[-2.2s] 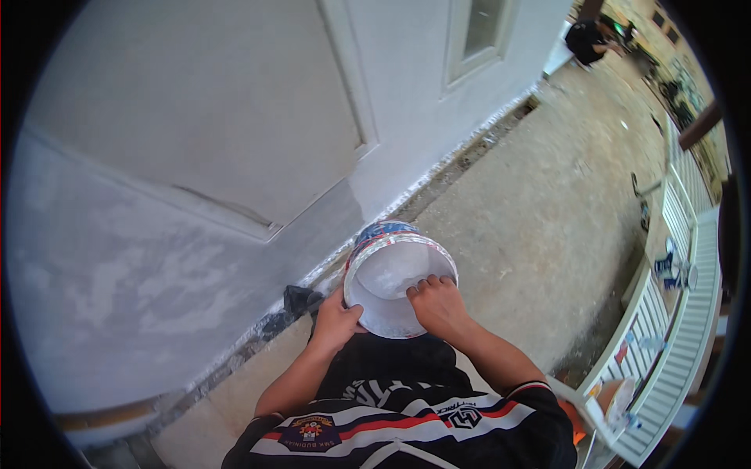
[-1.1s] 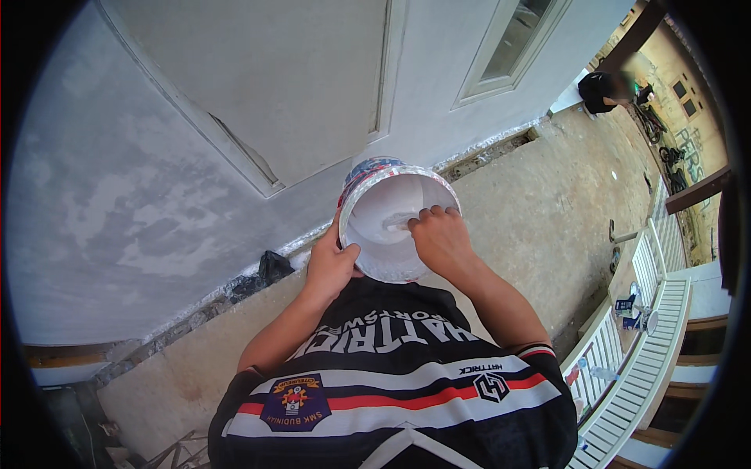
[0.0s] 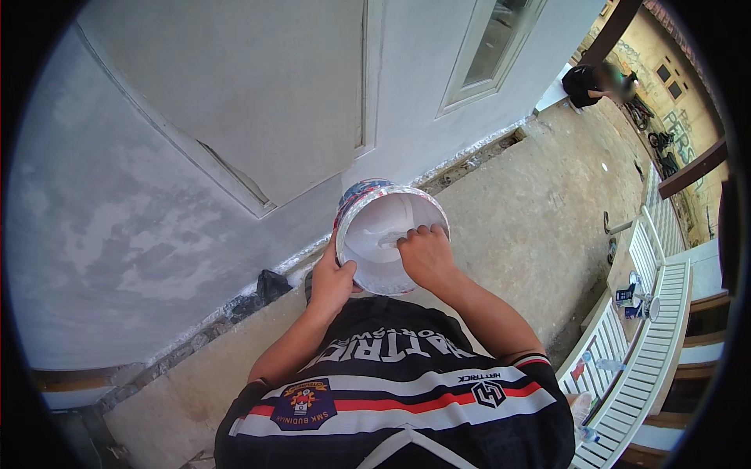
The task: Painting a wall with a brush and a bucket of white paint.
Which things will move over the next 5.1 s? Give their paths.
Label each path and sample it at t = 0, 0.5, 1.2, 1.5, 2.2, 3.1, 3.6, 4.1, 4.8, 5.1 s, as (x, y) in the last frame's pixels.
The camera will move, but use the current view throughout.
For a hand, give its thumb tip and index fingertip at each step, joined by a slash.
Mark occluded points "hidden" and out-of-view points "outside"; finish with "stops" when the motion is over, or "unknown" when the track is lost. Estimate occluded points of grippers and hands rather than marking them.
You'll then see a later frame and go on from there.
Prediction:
blue, red and white paint bucket: (391, 236) (391, 221) (369, 210) (356, 206) (344, 196) (351, 222) (350, 220) (352, 215) stops
wide paintbrush with wooden handle: (393, 240) (387, 226) (407, 184) (397, 165) (372, 168) (349, 208) (348, 206) (344, 211) (344, 214) (340, 208)
left hand: (350, 266)/(343, 232) (352, 238)/(351, 213) (330, 212)/(341, 192) (316, 208)/(327, 191) (305, 207)/(311, 187) (314, 233)/(316, 211) (314, 232)/(315, 209) (316, 227)/(318, 203) stops
right hand: (408, 252)/(409, 252) (415, 244)/(418, 239) (436, 213)/(441, 204) (434, 192)/(441, 181) (412, 184)/(414, 175) (356, 221)/(366, 225) (357, 216)/(367, 221) (355, 219)/(363, 219) (355, 211)/(366, 216) (349, 203)/(358, 209)

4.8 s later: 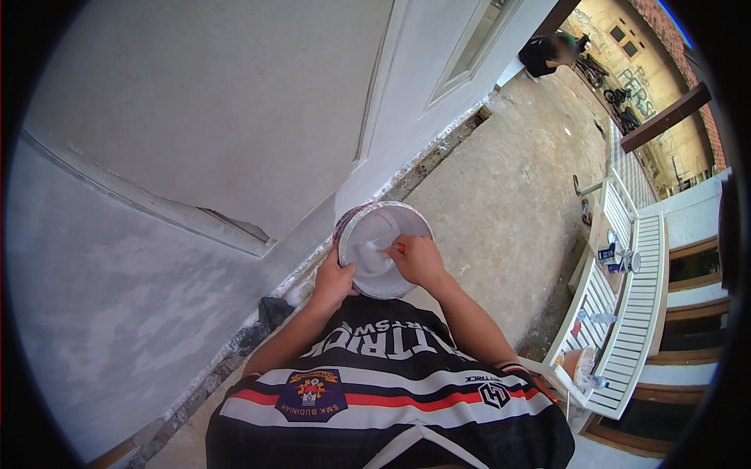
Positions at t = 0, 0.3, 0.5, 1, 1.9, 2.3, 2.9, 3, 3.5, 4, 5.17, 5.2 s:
blue, red and white paint bucket: (384, 249) (382, 248) (380, 248) (377, 243) (395, 245) (384, 262) (368, 278) stops
wide paintbrush with wooden handle: (378, 252) (374, 249) (372, 247) (371, 247) (411, 242) (395, 268) (374, 286) (370, 287) (372, 280) (365, 278) (341, 207) (341, 208)
left hand: (353, 267)/(340, 241) (353, 265)/(340, 239) (351, 263)/(337, 237) (347, 256)/(337, 229) (368, 257)/(357, 236) (359, 279)/(354, 263) (345, 284)/(342, 275) (345, 284)/(342, 275) (343, 315)/(338, 301) (339, 331)/(333, 315) (338, 314)/(340, 302) unknown
right hand: (390, 248)/(400, 251) (384, 243)/(393, 246) (385, 243)/(395, 246) (386, 243)/(396, 247) (432, 248)/(429, 256) (402, 281)/(401, 283) (376, 293)/(376, 301) (376, 295)/(377, 303) (371, 288)/(373, 294) (373, 288)/(373, 294) (354, 218)/(350, 223) (354, 219)/(351, 223)

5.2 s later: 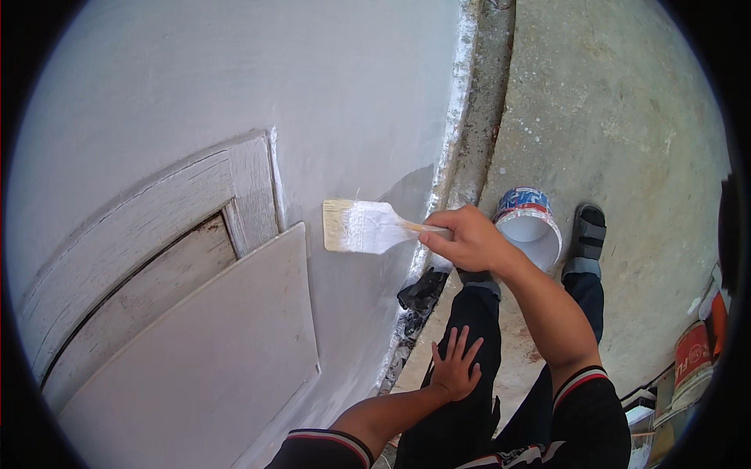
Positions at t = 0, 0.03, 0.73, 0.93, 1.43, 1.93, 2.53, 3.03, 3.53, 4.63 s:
wide paintbrush with wooden handle: (378, 227) (377, 231) (381, 203) (416, 200) (440, 178) (370, 235) (454, 164) (421, 201) (451, 162) (455, 170)
right hand: (420, 239)/(424, 237) (421, 243)/(424, 241) (428, 215)/(436, 214) (450, 214)/(456, 216) (457, 194)/(464, 196) (418, 260)/(433, 264) (464, 178)/(470, 182) (454, 211)/(458, 212) (469, 170)/(472, 171) (458, 185)/(464, 187)

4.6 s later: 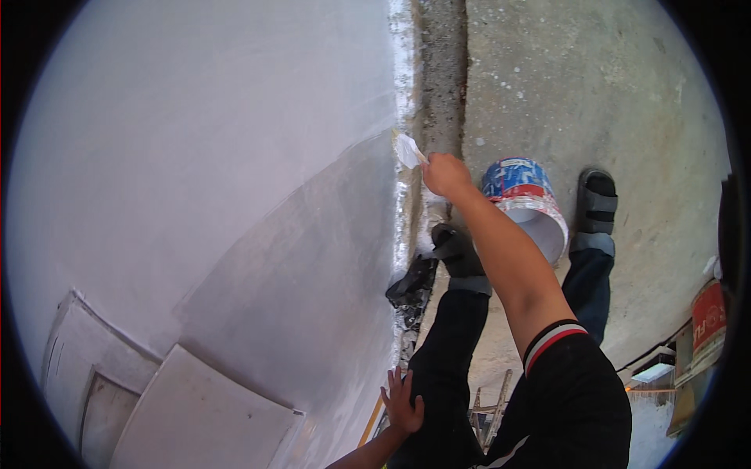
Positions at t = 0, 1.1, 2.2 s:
wide paintbrush with wooden handle: (410, 152) (257, 338) (204, 238)
left hand: (419, 399)/(406, 373) (469, 382)/(464, 355) unknown
right hand: (415, 171)/(426, 171) (328, 381)/(348, 359) (264, 278)/(308, 255)

